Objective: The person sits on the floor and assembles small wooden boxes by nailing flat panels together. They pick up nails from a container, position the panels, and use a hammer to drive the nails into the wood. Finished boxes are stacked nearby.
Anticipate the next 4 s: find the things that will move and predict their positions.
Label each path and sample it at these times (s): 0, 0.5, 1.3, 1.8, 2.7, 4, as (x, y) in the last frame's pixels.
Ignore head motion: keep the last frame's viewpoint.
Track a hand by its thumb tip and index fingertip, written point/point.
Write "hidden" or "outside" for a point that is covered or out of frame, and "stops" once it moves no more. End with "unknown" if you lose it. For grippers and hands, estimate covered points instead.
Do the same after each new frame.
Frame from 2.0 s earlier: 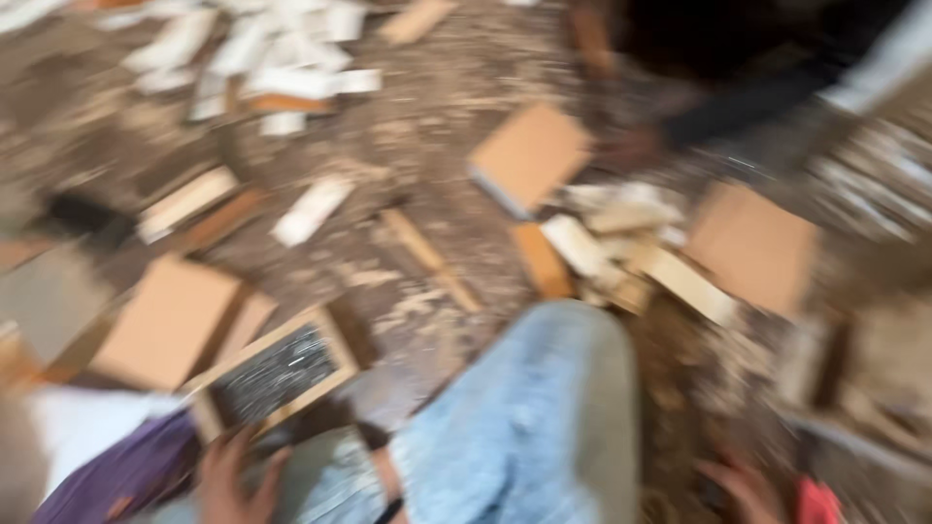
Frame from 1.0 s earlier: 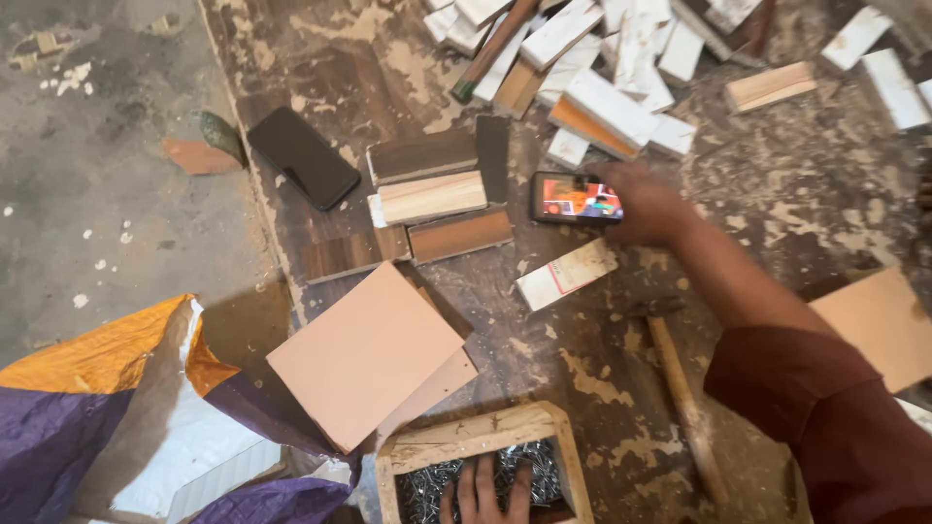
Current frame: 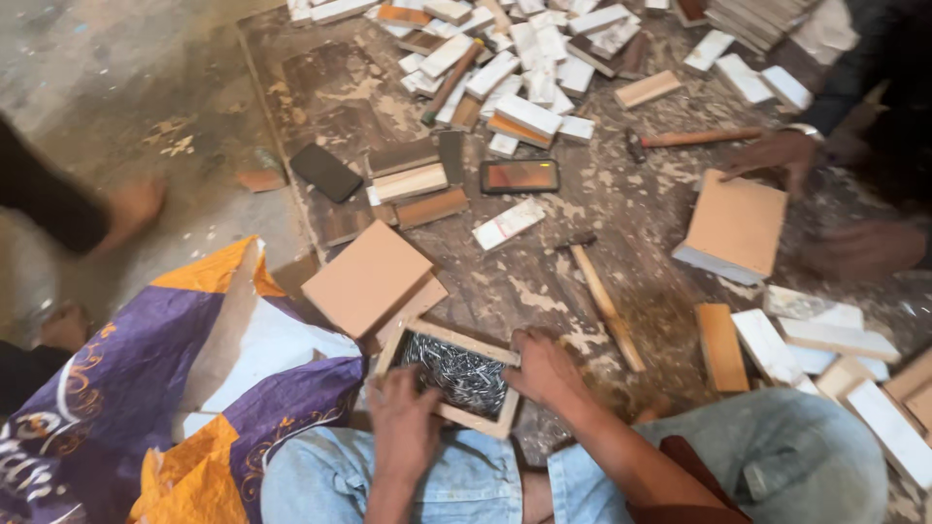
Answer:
wooden box of nails: (451, 374) (438, 354) (512, 315) (447, 320) (387, 339) (379, 334)
light wood strip: (409, 182) (409, 182) (409, 182) (409, 182) (409, 182) (485, 213)
dark brown wood strip: (402, 157) (402, 157) (402, 157) (402, 157) (402, 157) (479, 225)
left hand: (435, 417)/(439, 389) (417, 364)/(394, 329) (487, 351)/(467, 335) (439, 371)/(417, 366) (442, 304)/(416, 277) (436, 290)/(414, 260)
right hand: (507, 372)/(517, 347) (455, 394)/(475, 384) (518, 333)/(556, 297) (476, 328)/(492, 293) (469, 210)/(465, 183) (519, 241)/(517, 232)

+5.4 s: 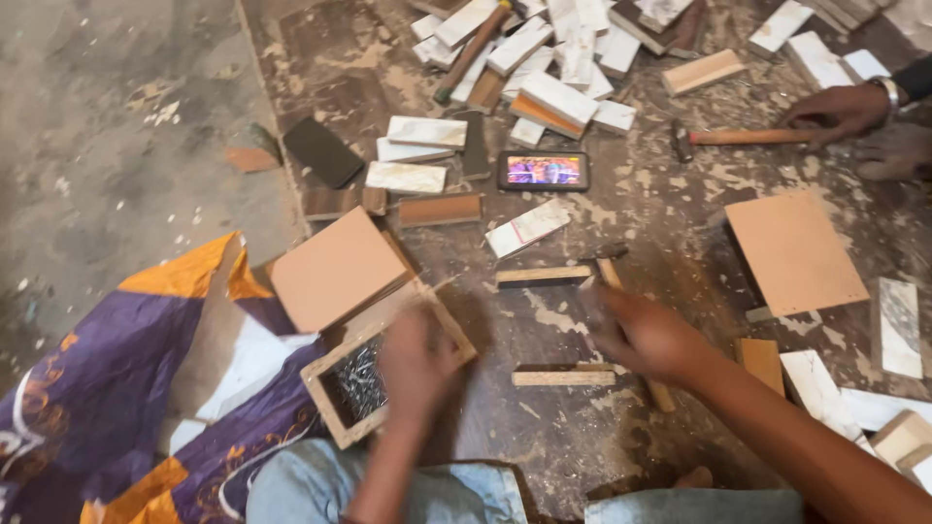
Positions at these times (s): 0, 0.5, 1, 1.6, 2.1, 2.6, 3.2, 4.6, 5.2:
wooden-handled hammer: (617, 295) (617, 295) (617, 295) (617, 295) (617, 295) (617, 295) (617, 295) (617, 295) (647, 327)
tan flat panel: (339, 269) (336, 255) (356, 231) (587, 320) (559, 321) stops
left hand: (447, 326)/(435, 307) (350, 283)/(348, 283) (324, 249)/(316, 244) (515, 355)/(501, 326) (521, 401)/(498, 341) (482, 432)/(469, 394) outside (408, 345)/(405, 335) (401, 357)/(394, 356)
right hand: (597, 343)/(587, 290) (628, 416)/(619, 353) outside/(818, 432) (618, 334)/(613, 317) (619, 332)/(619, 308) (629, 365)/(634, 341) outside (685, 426)/(695, 399) (651, 372)/(673, 338)

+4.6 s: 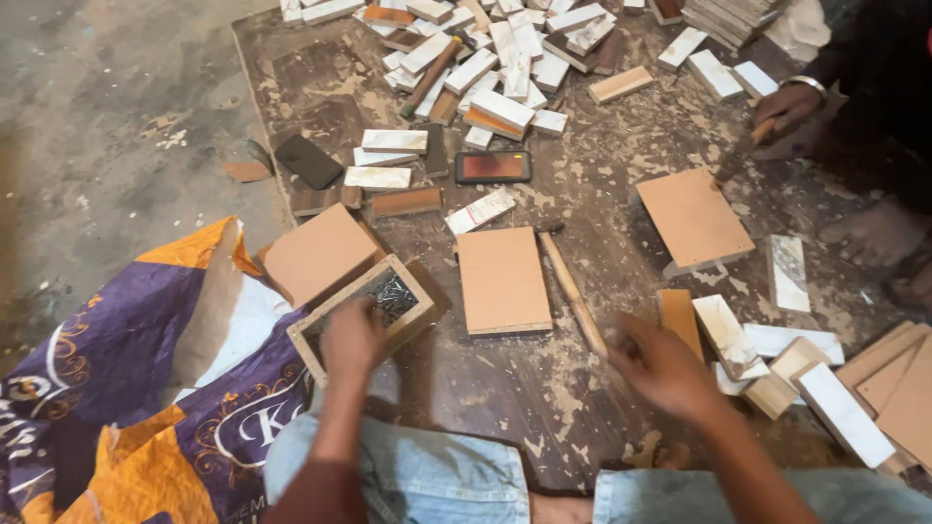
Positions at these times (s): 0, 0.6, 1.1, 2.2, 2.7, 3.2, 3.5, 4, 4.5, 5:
wooden-handled hammer: (571, 288) (588, 289) (642, 327) (626, 344) (626, 344) (626, 344) (626, 344) (626, 344) (620, 338) (592, 378)
left hand: (377, 308)/(375, 303) (375, 331)/(370, 332) (390, 321)/(392, 313) (472, 346)/(466, 336) (469, 339)/(466, 338) (471, 345)/(468, 339) (468, 346)/(466, 332) (538, 337)/(542, 328) (547, 335)/(548, 326) (547, 338)/(541, 304)
right hand: (604, 354)/(615, 336) (587, 327)/(606, 298) (623, 347)/(650, 348) (551, 341)/(553, 328) (552, 342)/(552, 338) (554, 342)/(551, 335) (553, 340)/(551, 332) (556, 343)/(554, 335) (609, 358)/(638, 343) (595, 421)/(591, 428)

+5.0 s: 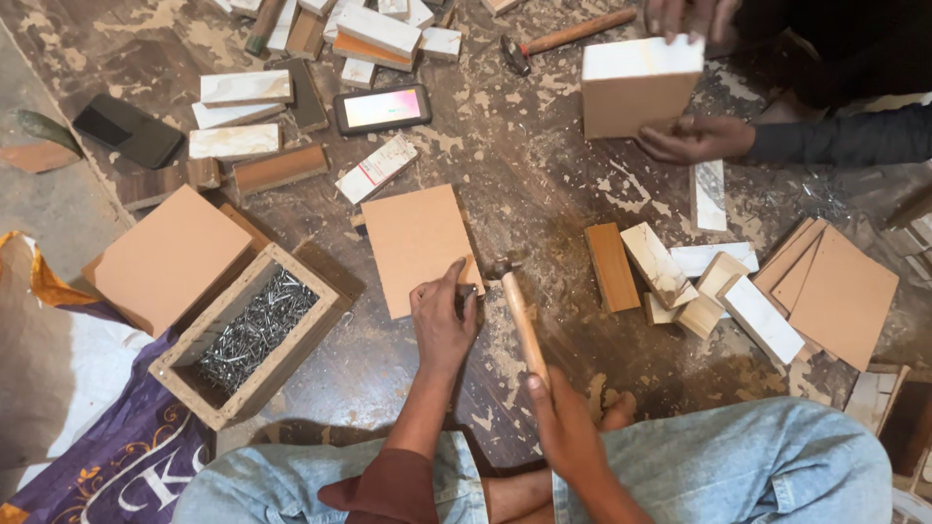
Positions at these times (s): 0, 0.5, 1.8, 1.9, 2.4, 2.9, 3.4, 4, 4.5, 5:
wooden-handled hammer: (526, 332) (516, 340) (506, 329) (505, 329) (500, 335) (470, 346) (462, 344) (495, 350) (468, 332) (534, 284)
left hand: (473, 297)/(461, 261) (473, 303)/(454, 257) (256, 308)/(253, 313) (285, 306)/(288, 306) (390, 310)/(390, 296) (405, 310)/(394, 289) (409, 309)/(390, 277) (399, 315)/(386, 289) (397, 314)/(379, 284) (413, 308)/(379, 280)
right hand: (536, 377)/(532, 381) (529, 393)/(533, 381) (517, 373)/(517, 378) (514, 374)/(514, 379) (507, 380)/(506, 384) (488, 394)/(493, 383) (484, 393)/(497, 380) (498, 402)/(502, 381) (486, 384)/(496, 375) (537, 332)/(547, 324)

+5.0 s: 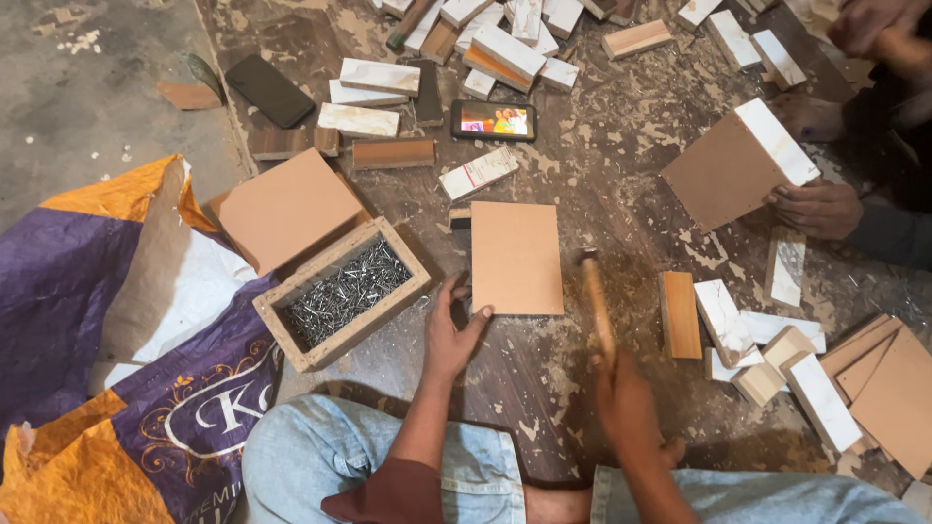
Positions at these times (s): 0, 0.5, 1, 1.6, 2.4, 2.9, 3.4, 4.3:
tan flat panel: (515, 258) (604, 400) (601, 293) (496, 261) stops
dark brown wood strip: (460, 218) (460, 218) (511, 268) (495, 318) hidden hidden hidden hidden
left hand: (485, 310)/(461, 277) (516, 267)/(519, 247) (475, 292)/(471, 271) (468, 332)/(464, 314) (450, 322)/(454, 304) (453, 324)/(461, 309) (362, 278)/(359, 276) (336, 278)/(330, 262)
right hand: (597, 361)/(606, 357) (648, 345)/(639, 337) (658, 332)/(653, 302) (535, 307)/(543, 262) (535, 316)/(536, 301) (548, 318)/(542, 304) stops

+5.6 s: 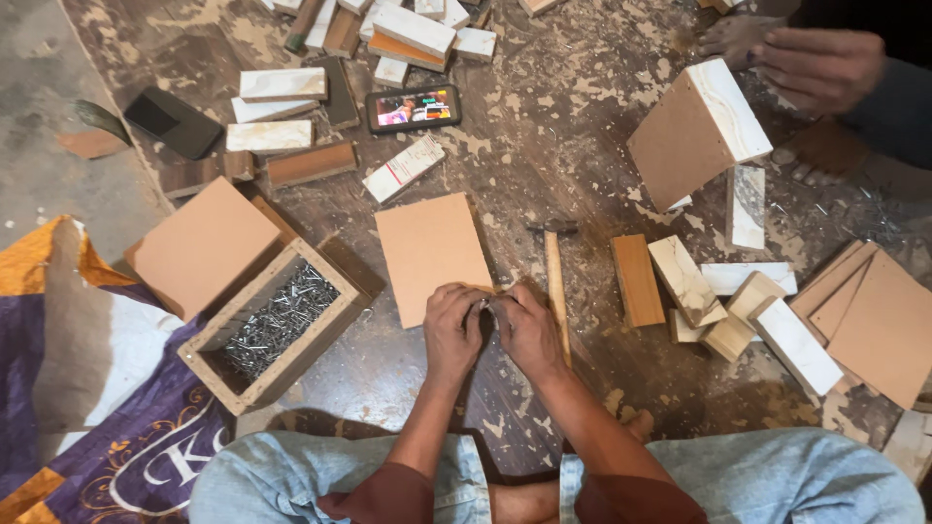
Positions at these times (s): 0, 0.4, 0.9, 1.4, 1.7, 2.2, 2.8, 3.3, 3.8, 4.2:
wooden-handled hammer: (556, 293) (555, 288) (553, 329) (530, 354) (527, 354) (536, 358) (532, 338) (498, 354) (483, 355) (470, 361)
left hand: (479, 305)/(484, 296) (485, 304)/(487, 296) (488, 304)/(479, 271) (487, 303)/(474, 263) (481, 315)/(467, 260) (475, 310)/(467, 256) (433, 283)/(430, 272) (399, 317)/(396, 304) (422, 316)/(408, 293) (424, 316)/(406, 290)
right hand: (500, 311)/(493, 302) (542, 307)/(564, 275) (555, 389)/(551, 391) (548, 405)/(548, 406) (544, 411)/(544, 401) (542, 399)/(561, 379) (542, 386)/(540, 395) (517, 397)/(522, 402) (510, 402)/(515, 410) (493, 404)/(508, 398)

